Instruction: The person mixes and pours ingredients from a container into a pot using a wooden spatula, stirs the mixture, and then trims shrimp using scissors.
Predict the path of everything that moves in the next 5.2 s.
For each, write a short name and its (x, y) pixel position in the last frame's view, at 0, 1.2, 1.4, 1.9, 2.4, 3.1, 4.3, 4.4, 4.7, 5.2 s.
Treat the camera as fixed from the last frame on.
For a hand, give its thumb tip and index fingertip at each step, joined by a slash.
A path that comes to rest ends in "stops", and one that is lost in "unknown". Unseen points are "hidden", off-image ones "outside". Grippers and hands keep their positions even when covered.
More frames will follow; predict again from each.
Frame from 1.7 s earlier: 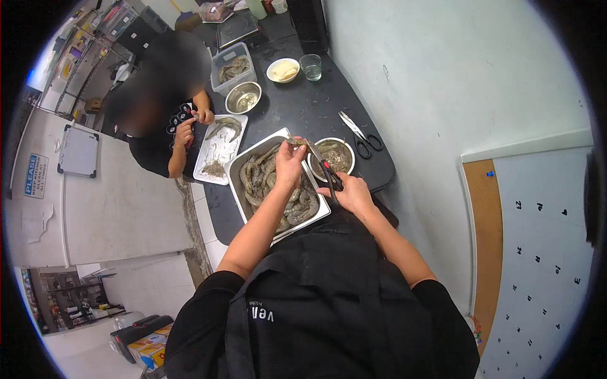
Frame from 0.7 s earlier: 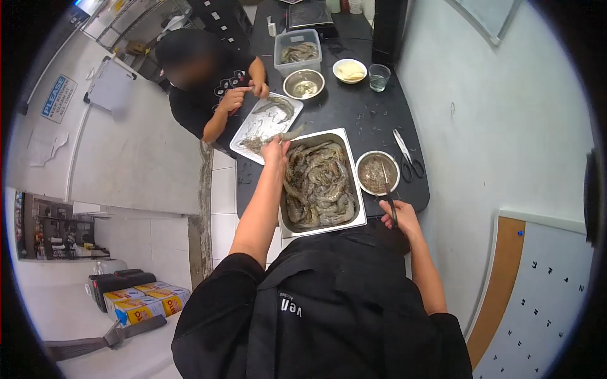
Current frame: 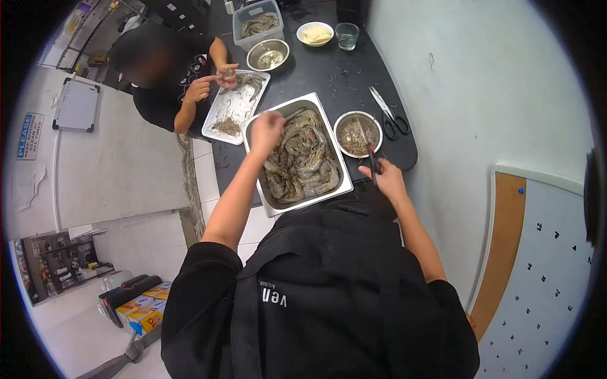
black scissors with red pivot: (371, 152) (376, 159) (371, 160) (375, 159) (381, 161) (378, 157) (378, 161) (375, 161) (371, 161) (368, 161)
raw grey shrimp: hidden (307, 134) (323, 126) (342, 131) (347, 136) (354, 135) (348, 129) stops
left hand: (281, 121)/(276, 116) (309, 139)/(306, 130) (316, 131)/(315, 124) (331, 134)/(333, 126) (342, 135)/(345, 130) (353, 133)/(354, 132) (347, 127)/(350, 125) (348, 127)/(351, 125) (348, 128)/(351, 128) (347, 133)/(343, 123)
right hand: (363, 168)/(378, 162) (368, 180)/(377, 167) (369, 188)/(376, 164) (373, 189)/(381, 165) (380, 190)/(388, 172) (376, 181)/(383, 172) (371, 174)/(372, 180) (369, 174)/(369, 182) (365, 175)/(366, 185) (362, 176)/(362, 188)

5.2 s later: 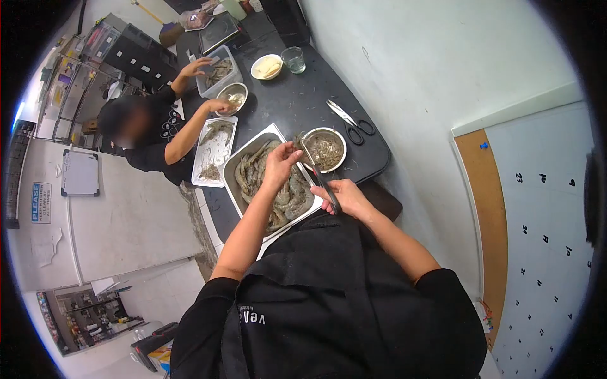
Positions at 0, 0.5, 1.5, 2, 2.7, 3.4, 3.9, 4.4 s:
black scissors with red pivot: (318, 173) (320, 172) (324, 166) (319, 166) (320, 166) (329, 167) (325, 163) (321, 168)
raw grey shrimp: (299, 147) (295, 145) (304, 140) (301, 136) (303, 136) (310, 137) (310, 142) (304, 143)
left hand: (299, 153)/(296, 145) (297, 150)/(296, 145) (304, 146)/(304, 141) (304, 144)/(303, 134) (302, 145)/(301, 131) (310, 145)/(308, 136) (308, 144)/(313, 141) (303, 148)/(303, 142)
right hand: (313, 188)/(322, 199) (318, 193)/(325, 198) (318, 194)/(329, 179) (312, 194)/(319, 185) (312, 190)/(320, 186) (323, 188)/(330, 191) (318, 192)/(327, 182) (314, 192)/(318, 184)

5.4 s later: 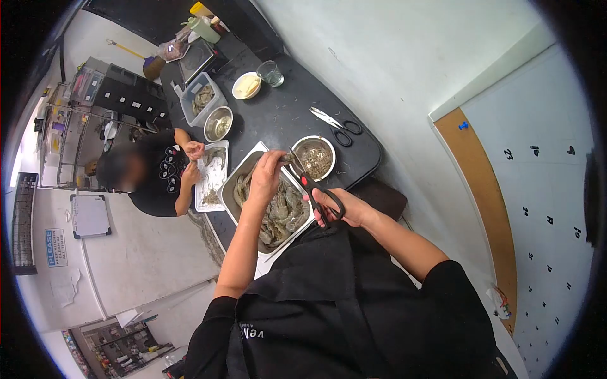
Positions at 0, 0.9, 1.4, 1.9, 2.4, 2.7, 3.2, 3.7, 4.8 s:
black scissors with red pivot: (306, 182) (315, 181) (316, 178) (308, 178) (312, 177) (314, 177) (315, 171) (309, 169) (331, 175)
left hand: (281, 164)/(283, 153) (290, 163)/(292, 153) (292, 161)/(289, 151) (289, 160)/(286, 151) (293, 160)/(292, 151) (294, 158)/(291, 149) (287, 153)/(289, 151) (293, 157)/(293, 152) (278, 157)/(281, 148)
right hand: (315, 187)/(305, 201) (314, 197)/(325, 208) (316, 196)/(323, 204) (303, 195)/(313, 205) (307, 192)/(317, 203) (311, 194)/(322, 202) (309, 201)/(319, 176) (304, 201)/(318, 177) (331, 207)/(342, 171)

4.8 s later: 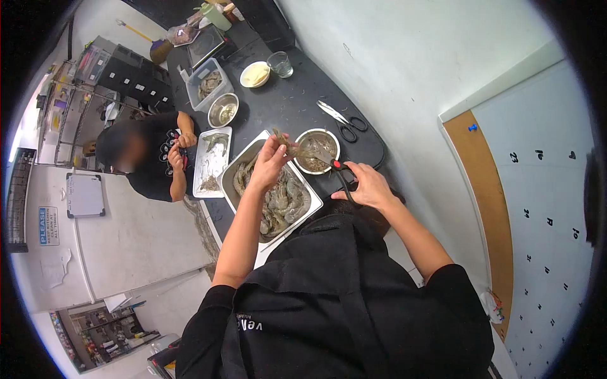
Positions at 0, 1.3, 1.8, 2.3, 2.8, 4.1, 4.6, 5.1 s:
black scissors with red pivot: (337, 167) (328, 168) (330, 169) (326, 166) (327, 165) (325, 167) (321, 163) (320, 164)
left hand: (286, 145)/(288, 137) (292, 139)/(294, 128) (294, 143)/(293, 130) stops
right hand: (334, 198)/(348, 164) (328, 196)/(340, 170) (330, 194)/(343, 170) (325, 195)/(337, 168) (326, 192)/(338, 169) (325, 194)/(336, 176) (317, 193)/(329, 169) (320, 191)/(333, 174)

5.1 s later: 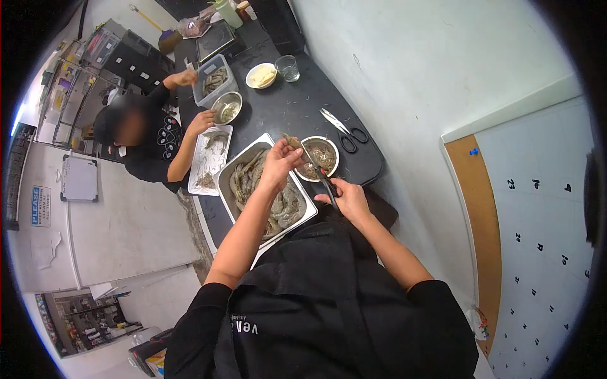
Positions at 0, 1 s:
raw grey shrimp: (298, 146) (273, 157)
left hand: (300, 150)/(298, 141) (270, 159)/(267, 147)
right hand: (317, 199)/(331, 184) (312, 198)/(319, 179)

